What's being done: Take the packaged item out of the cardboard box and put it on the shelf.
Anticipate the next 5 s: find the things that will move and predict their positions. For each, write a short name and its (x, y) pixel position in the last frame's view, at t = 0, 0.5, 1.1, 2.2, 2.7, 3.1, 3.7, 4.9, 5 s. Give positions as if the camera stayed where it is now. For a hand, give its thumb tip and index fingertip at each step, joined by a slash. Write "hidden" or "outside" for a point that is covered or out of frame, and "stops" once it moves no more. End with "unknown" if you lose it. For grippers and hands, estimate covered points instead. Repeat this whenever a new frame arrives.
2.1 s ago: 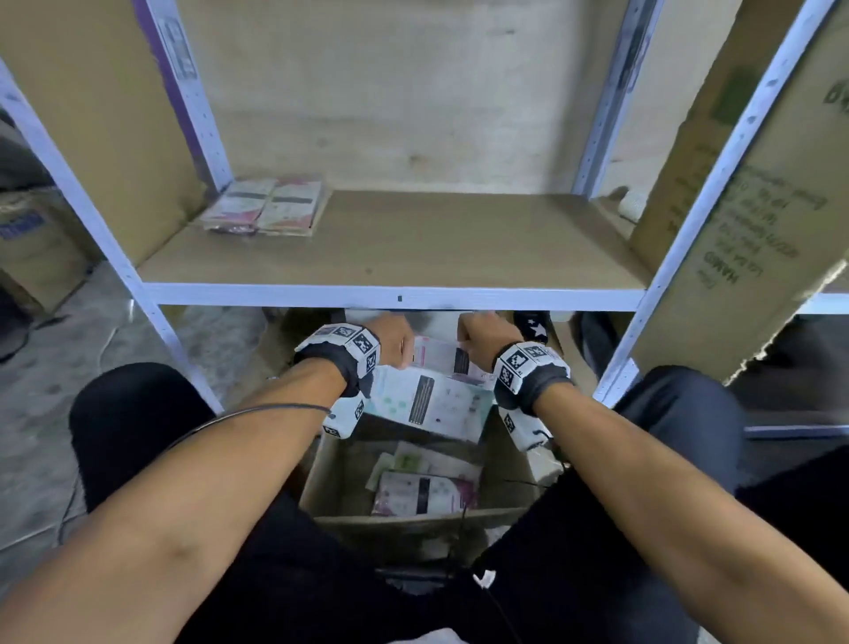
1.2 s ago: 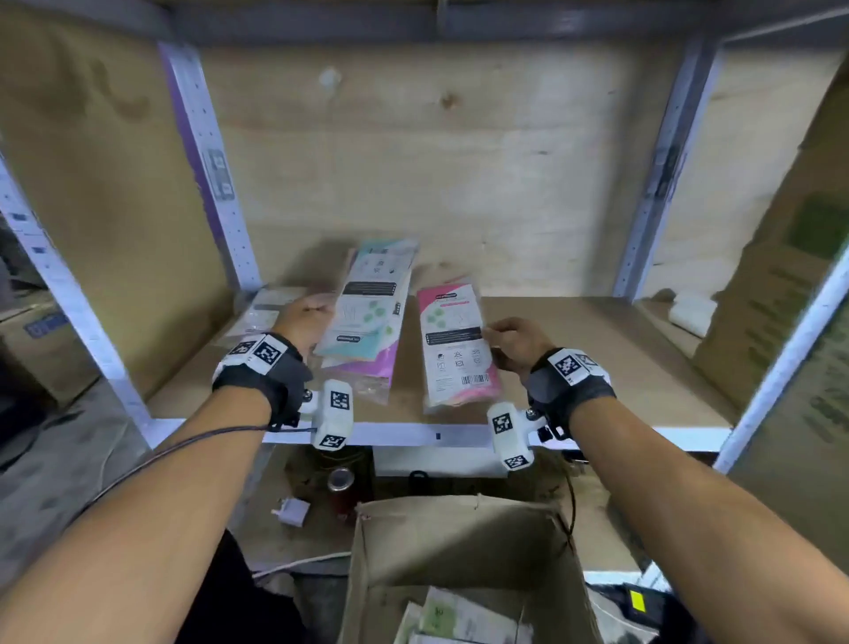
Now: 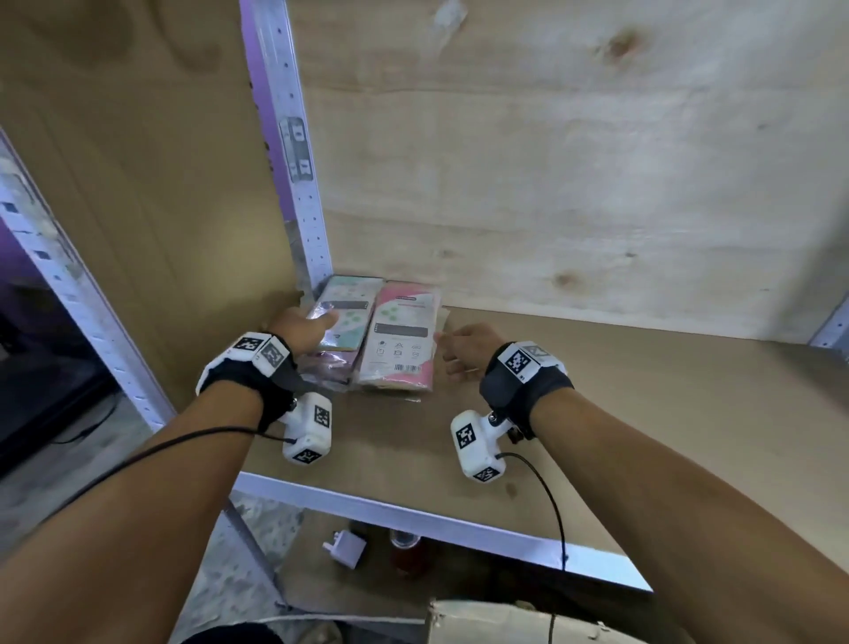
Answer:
teal and white packet bunch: (345, 315) (331, 345) stops
left hand: (336, 312)/(317, 329) (457, 440)/(460, 446) outside outside outside outside outside outside outside
right hand: (434, 336)/(441, 350) (554, 504)/(551, 508) outside outside outside outside outside outside outside

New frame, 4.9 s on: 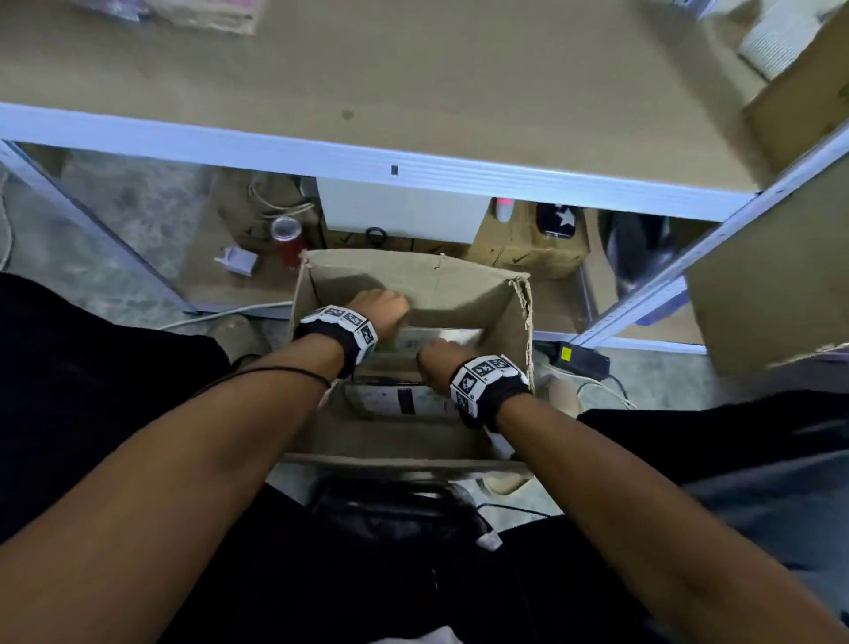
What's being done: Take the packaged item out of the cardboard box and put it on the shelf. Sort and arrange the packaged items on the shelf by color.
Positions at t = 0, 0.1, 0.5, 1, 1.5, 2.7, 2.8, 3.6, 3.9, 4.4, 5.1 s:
green-label white packet bunch: (424, 340) (427, 325) (428, 249) (425, 78) outside outside outside outside stops
pink packet of black stockings: (405, 398) (407, 389) (418, 351) (481, 205) outside outside outside outside outside (510, 18) (560, 41)
left hand: (396, 321)/(398, 320) (392, 308)/(402, 311) (396, 226)/(418, 239) (373, 23)/(385, 30) outside outside outside outside outside outside outside
right hand: (434, 372)/(430, 364) (441, 355)/(435, 348) (474, 282)/(462, 284) (555, 118)/(546, 128) (528, 17)/(527, 8) outside outside outside outside (534, 56)/(521, 43) (600, 86)/(605, 60)

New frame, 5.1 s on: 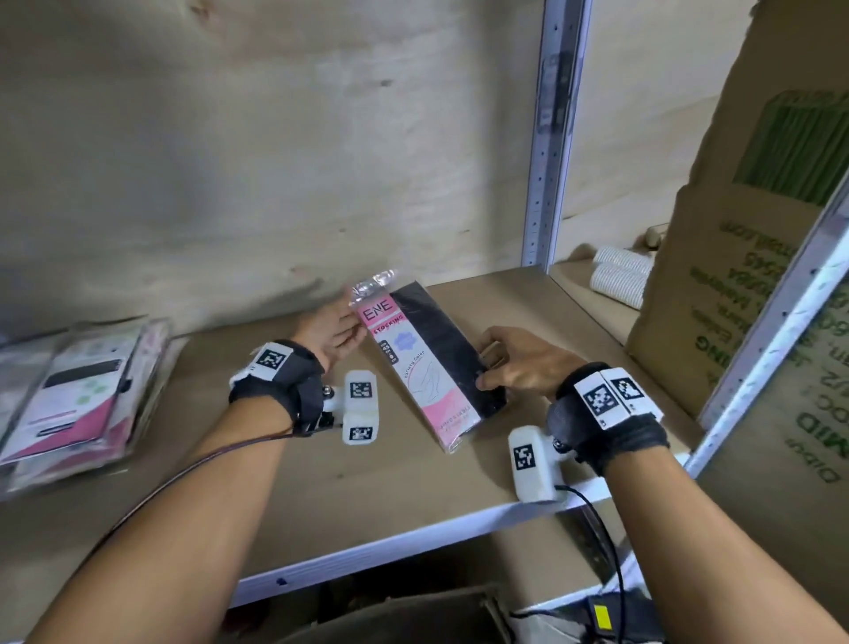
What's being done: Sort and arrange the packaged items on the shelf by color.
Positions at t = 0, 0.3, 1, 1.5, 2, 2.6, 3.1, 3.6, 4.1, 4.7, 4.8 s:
pink packet of black stockings: (427, 363) (464, 351) (498, 328) (513, 319) (514, 309) stops
pink packet of black stockings: (74, 393) (74, 393) (74, 393) (74, 393) (74, 393) (74, 393) (124, 392) (270, 351) (363, 336) (470, 315) (490, 307)
left hand: (355, 289)/(363, 311) (441, 348)/(428, 355) (495, 339)/(492, 332) (506, 323)/(501, 320) (311, 343)/(312, 355) outside outside (219, 382)/(223, 366) (332, 325)/(341, 325) (467, 335)/(460, 322) (484, 324)/(472, 312)
right hand: (480, 387)/(475, 363) (498, 371)/(502, 348) (526, 342)/(541, 309) (533, 334)/(546, 307) (460, 338)/(456, 337) (84, 392)/(119, 395) (138, 422)/(154, 415) (290, 318)/(287, 332) (389, 365)/(391, 365) (502, 343)/(509, 320) (523, 335)/(532, 311)

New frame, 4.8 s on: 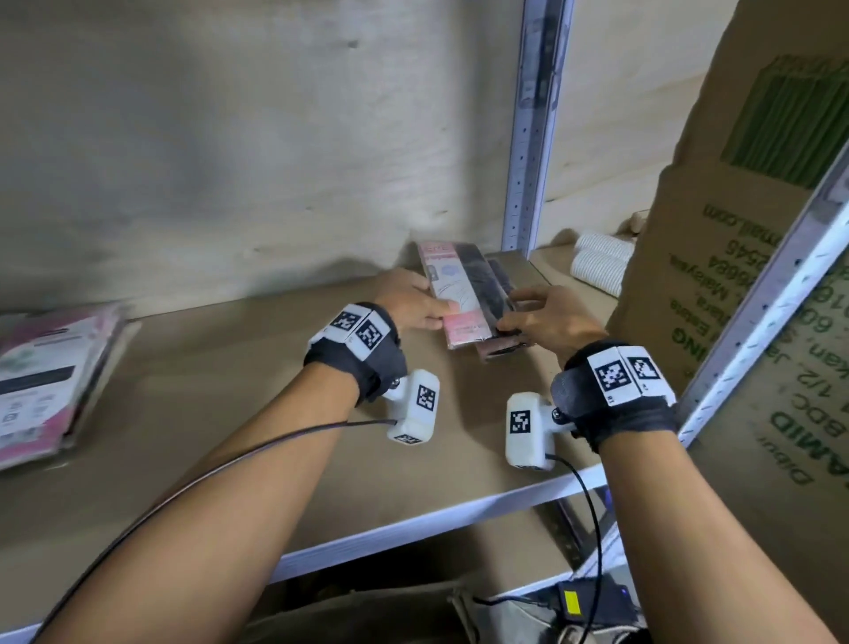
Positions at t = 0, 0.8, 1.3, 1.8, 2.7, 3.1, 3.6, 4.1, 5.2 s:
pink packet of black stockings: (464, 293) (488, 302) (494, 301) stops
pink packet of beige stockings: (42, 385) (42, 385) (42, 385) (42, 385) (108, 409) (230, 376) (264, 365) (305, 375) (289, 390)
left hand: (457, 312)/(445, 298) (486, 322)/(477, 310) (401, 297)/(394, 299) (49, 352)/(59, 373) outside (156, 361)/(189, 371) (237, 334)/(253, 338) (223, 317)/(227, 320) (124, 321)/(159, 341)
right hand: (497, 324)/(508, 299) (529, 324)/(533, 312) (503, 285)/(505, 270) (208, 403)/(199, 394) (112, 437)/(132, 427) (253, 399)/(259, 389) (283, 403)/(293, 368) (351, 379)/(343, 360) (347, 388)/(348, 380)

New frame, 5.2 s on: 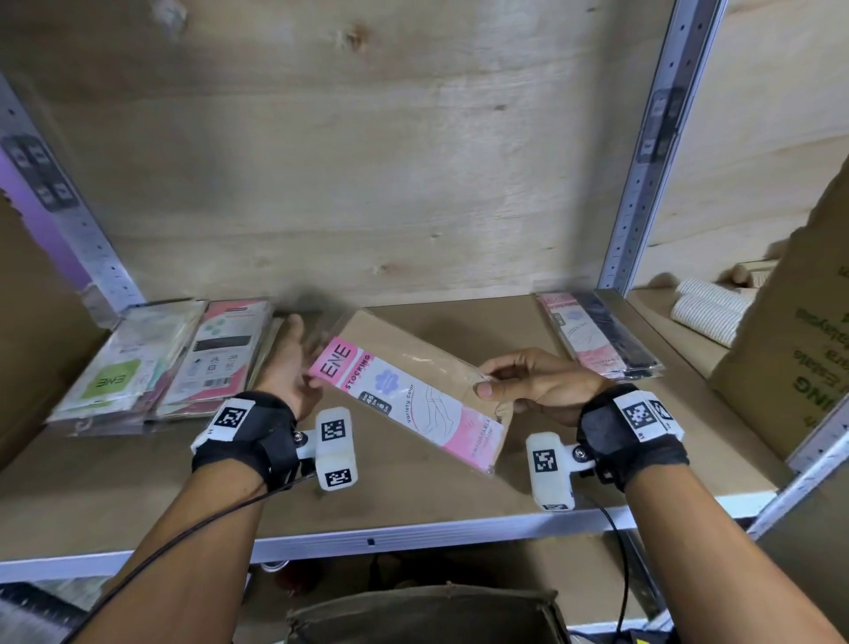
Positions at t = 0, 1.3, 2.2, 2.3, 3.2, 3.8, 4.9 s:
pink packet of beige stockings: (415, 389) (489, 344) (509, 348) (505, 342) stops
pink packet of beige stockings: (216, 356) (216, 356) (216, 356) (216, 356) (216, 356) (267, 357) (401, 344)
left hand: (301, 316)/(323, 334) (491, 382)/(472, 371) (503, 386)/(487, 372) (490, 375)/(467, 364) (132, 376)/(134, 380) (221, 329)/(230, 340) (308, 326)/(312, 326)
right hand: (477, 392)/(470, 387) (519, 379)/(529, 355) (537, 377)/(547, 366) (532, 367)/(542, 349) (198, 373)/(256, 362) (300, 376)/(306, 362) (468, 348)/(465, 339)

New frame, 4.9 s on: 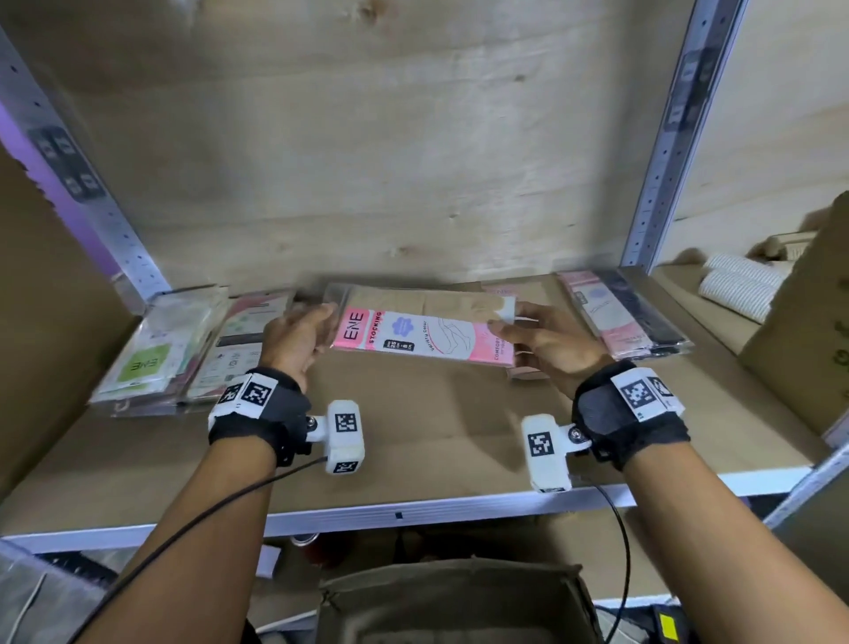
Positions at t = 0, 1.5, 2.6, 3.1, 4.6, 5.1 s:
pink packet of beige stockings: (422, 324) (433, 320) (527, 313) (533, 326) (515, 330) (515, 330)
pink and white packet: (239, 345) (239, 345) (239, 345) (239, 345) (239, 345) (255, 356)
left hand: (330, 308)/(334, 308) (426, 343)/(419, 341) (500, 335)/(495, 324) (504, 350)/(502, 339) (155, 343)/(162, 346) (199, 349)/(203, 352)
right hand: (490, 326)/(486, 317) (462, 360)/(473, 338) (572, 349)/(576, 330) (579, 365)/(578, 347) (247, 343)/(270, 349) (263, 372)/(281, 368)

